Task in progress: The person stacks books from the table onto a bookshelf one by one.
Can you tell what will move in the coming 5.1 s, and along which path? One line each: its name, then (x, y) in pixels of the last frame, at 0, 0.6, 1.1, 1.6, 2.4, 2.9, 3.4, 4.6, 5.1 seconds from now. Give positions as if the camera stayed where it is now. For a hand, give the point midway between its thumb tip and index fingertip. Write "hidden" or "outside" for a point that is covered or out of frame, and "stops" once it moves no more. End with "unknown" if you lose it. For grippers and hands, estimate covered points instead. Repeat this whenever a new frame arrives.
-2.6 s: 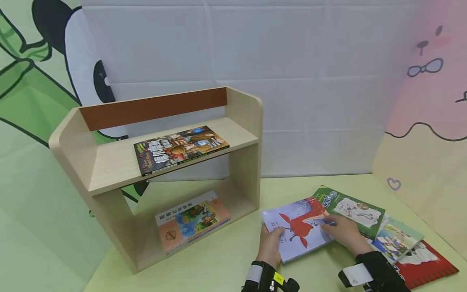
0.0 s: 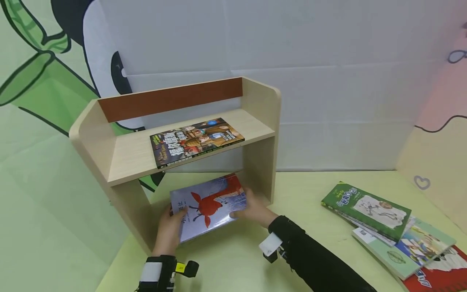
dark green Wimpy Kid book: (366, 209) (366, 209) (366, 209) (366, 209) (366, 209) (366, 209) (366, 209) (365, 209) (354, 215)
left hand: (175, 205) (167, 208) (169, 212) (169, 212) (180, 201) (223, 192) (283, 197) (317, 201) (305, 199)
right hand: (229, 200) (220, 203) (222, 206) (222, 207) (247, 207) (313, 200) (393, 210) unknown

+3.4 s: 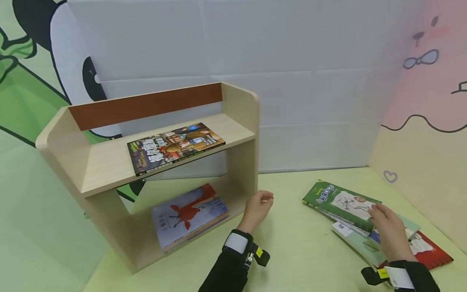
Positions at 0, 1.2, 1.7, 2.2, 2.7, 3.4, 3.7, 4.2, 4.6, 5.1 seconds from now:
dark green Wimpy Kid book: (342, 204) (342, 204) (332, 210) (325, 216) (313, 218) (294, 210) (287, 208) (262, 192) (223, 164) (178, 135)
left hand: (266, 197) (298, 200) (287, 198) (279, 208) (269, 203) (253, 200) (248, 206) (228, 200) (178, 175) (125, 145)

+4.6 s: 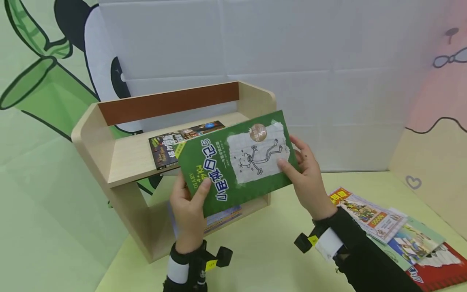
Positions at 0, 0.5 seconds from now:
dark green Wimpy Kid book: (239, 161) (198, 132)
left hand: (196, 170) (148, 140)
right hand: (276, 148) (239, 125)

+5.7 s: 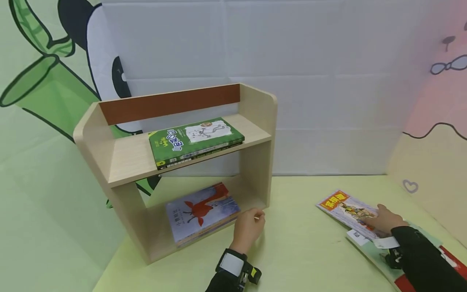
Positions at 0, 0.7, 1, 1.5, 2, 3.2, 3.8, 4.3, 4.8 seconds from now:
white book with orange title band: (354, 214) (347, 223) (340, 226) (311, 240) (297, 247) (269, 208) (220, 204) (208, 209) (205, 209)
left hand: (256, 215) (265, 224) (266, 227) (263, 222) (270, 224) (239, 203) (192, 201) (157, 209) (159, 207)
right hand: (362, 212) (353, 223) (344, 222) (309, 223) (294, 224) (281, 205) (241, 198) (230, 208) (227, 208)

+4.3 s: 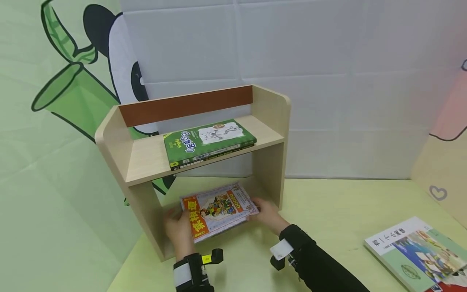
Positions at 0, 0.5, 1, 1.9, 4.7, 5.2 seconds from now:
mint green and white illustrated book: (420, 255) (420, 255) (420, 255) (420, 255) hidden (318, 243)
red Wimpy Kid book: (455, 283) (455, 283) (455, 283) (455, 283) hidden (345, 262)
left hand: (171, 208) (173, 206) (178, 205) (194, 199) (242, 209) (246, 211)
right hand: (242, 209) (239, 209) (237, 208) (261, 209) unknown

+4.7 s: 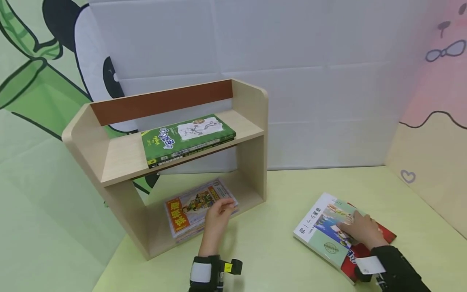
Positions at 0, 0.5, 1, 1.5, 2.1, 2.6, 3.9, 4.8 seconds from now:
mint green and white illustrated book: hidden (298, 231) (282, 234) (281, 235) (282, 239) (276, 236) (273, 225) (228, 168)
red Wimpy Kid book: hidden (324, 246) (307, 246) (307, 249) (301, 248) stops
left hand: (226, 203) (229, 205) (238, 221) (246, 242) (251, 245) (232, 241) (227, 217) (175, 171)

